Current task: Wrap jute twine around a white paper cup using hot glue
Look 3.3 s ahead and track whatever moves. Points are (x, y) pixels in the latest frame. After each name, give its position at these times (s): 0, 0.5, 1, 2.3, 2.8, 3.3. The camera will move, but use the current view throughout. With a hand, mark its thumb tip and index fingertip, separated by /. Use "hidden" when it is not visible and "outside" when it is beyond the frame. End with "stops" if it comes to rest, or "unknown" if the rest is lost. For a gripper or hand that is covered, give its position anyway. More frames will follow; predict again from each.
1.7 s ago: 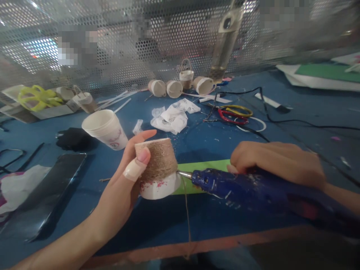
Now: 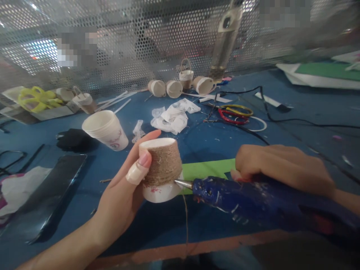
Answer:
twine-wrapped paper cup: (161, 169) (161, 168) (161, 168) (152, 164) (156, 162) (164, 170)
blue hot glue gun: (265, 204) (265, 203) (262, 205) (196, 166) stops
jute twine strand: (186, 215) (186, 215) (186, 215) (195, 195) (202, 183) (202, 176)
left hand: (155, 140)/(156, 134) (153, 141)/(154, 132) (153, 141)/(154, 135) (140, 141)/(147, 129) (152, 145)/(150, 131) (160, 151)/(160, 135)
right hand: (240, 167)/(249, 183) (238, 163)/(256, 185) (233, 165)/(254, 185) (179, 224)/(184, 199) (196, 183)/(211, 198) (187, 178)/(212, 187)

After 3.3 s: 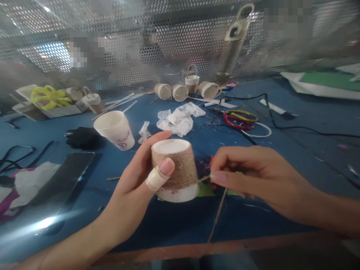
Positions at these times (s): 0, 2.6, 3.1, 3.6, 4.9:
twine-wrapped paper cup: (175, 170) (194, 179) (194, 183) (196, 182) (166, 172)
blue hot glue gun: (205, 167) (205, 167) (205, 167) (205, 167) (234, 141)
jute twine strand: (210, 178) (229, 218) (230, 222) (228, 227) (194, 213)
right hand: (198, 178)/(219, 189) (209, 184)/(200, 148) (209, 190)/(201, 154) (205, 191)/(198, 156) (228, 145)/(227, 145)

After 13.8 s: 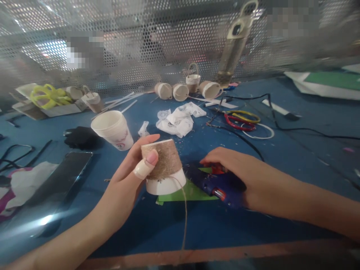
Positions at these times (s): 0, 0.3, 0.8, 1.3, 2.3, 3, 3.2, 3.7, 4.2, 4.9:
twine-wrapped paper cup: (164, 166) (166, 165) (172, 167) (180, 175) (194, 196) (180, 193) (179, 194) (182, 205) (186, 214) (188, 217)
blue hot glue gun: (219, 186) (216, 189) (219, 196) stops
jute twine strand: (186, 211) (186, 211) (213, 200) (212, 185) (230, 219) (209, 195) (209, 196) (210, 205) (215, 214) (216, 215)
left hand: (160, 141)/(157, 137) (159, 147)/(158, 137) (172, 162)/(167, 139) (182, 169)/(178, 156) (185, 195)/(193, 173) (164, 179)/(180, 160) (163, 179)/(179, 160) (175, 195)/(187, 170) (190, 224)/(199, 183) (212, 219)/(204, 179)
right hand: (221, 186)/(201, 169) (229, 190)/(206, 180) (246, 260)/(230, 208) (212, 182)/(214, 189) (213, 191)/(221, 204) (214, 185)/(215, 198) (216, 185)/(212, 196) (216, 188)/(210, 199) (215, 196)/(212, 204) (217, 193)/(215, 204)

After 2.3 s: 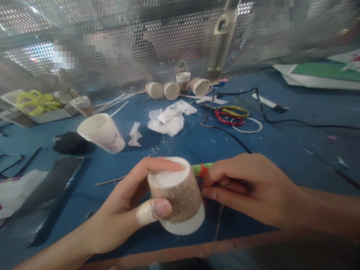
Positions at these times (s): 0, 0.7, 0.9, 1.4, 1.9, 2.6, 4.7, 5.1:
twine-wrapped paper cup: (177, 195) (164, 193) (163, 194) (167, 204) (169, 212) (171, 215) (168, 208) (164, 202)
jute twine strand: (218, 214) (198, 192) (198, 193) (200, 201) (204, 210) (206, 210) (205, 211) (201, 208)
left hand: (167, 194)/(176, 172) (148, 179)/(164, 160) (146, 180)/(164, 159) (159, 195)/(172, 169) (174, 222)/(182, 181) (192, 216)/(191, 177) (178, 213)/(181, 180) (172, 198)/(175, 172)
right hand: (199, 187)/(208, 199) (200, 182)/(201, 194) (202, 182)/(198, 192) (203, 185)/(198, 196) (201, 192)/(200, 200) (204, 189)/(204, 201) (206, 192)/(209, 202) (207, 195)/(207, 201)

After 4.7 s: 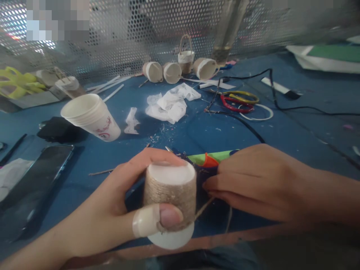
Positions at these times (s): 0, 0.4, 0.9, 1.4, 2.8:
twine-wrapped paper cup: (170, 204) (166, 198) (164, 192) (164, 193) (162, 189)
jute twine strand: (208, 202) (205, 200) (206, 195) (206, 196) (203, 194)
left hand: (183, 209)/(186, 172) (176, 194)/(180, 162) (168, 192)/(176, 157) (173, 188)/(174, 161) (182, 182)/(171, 158)

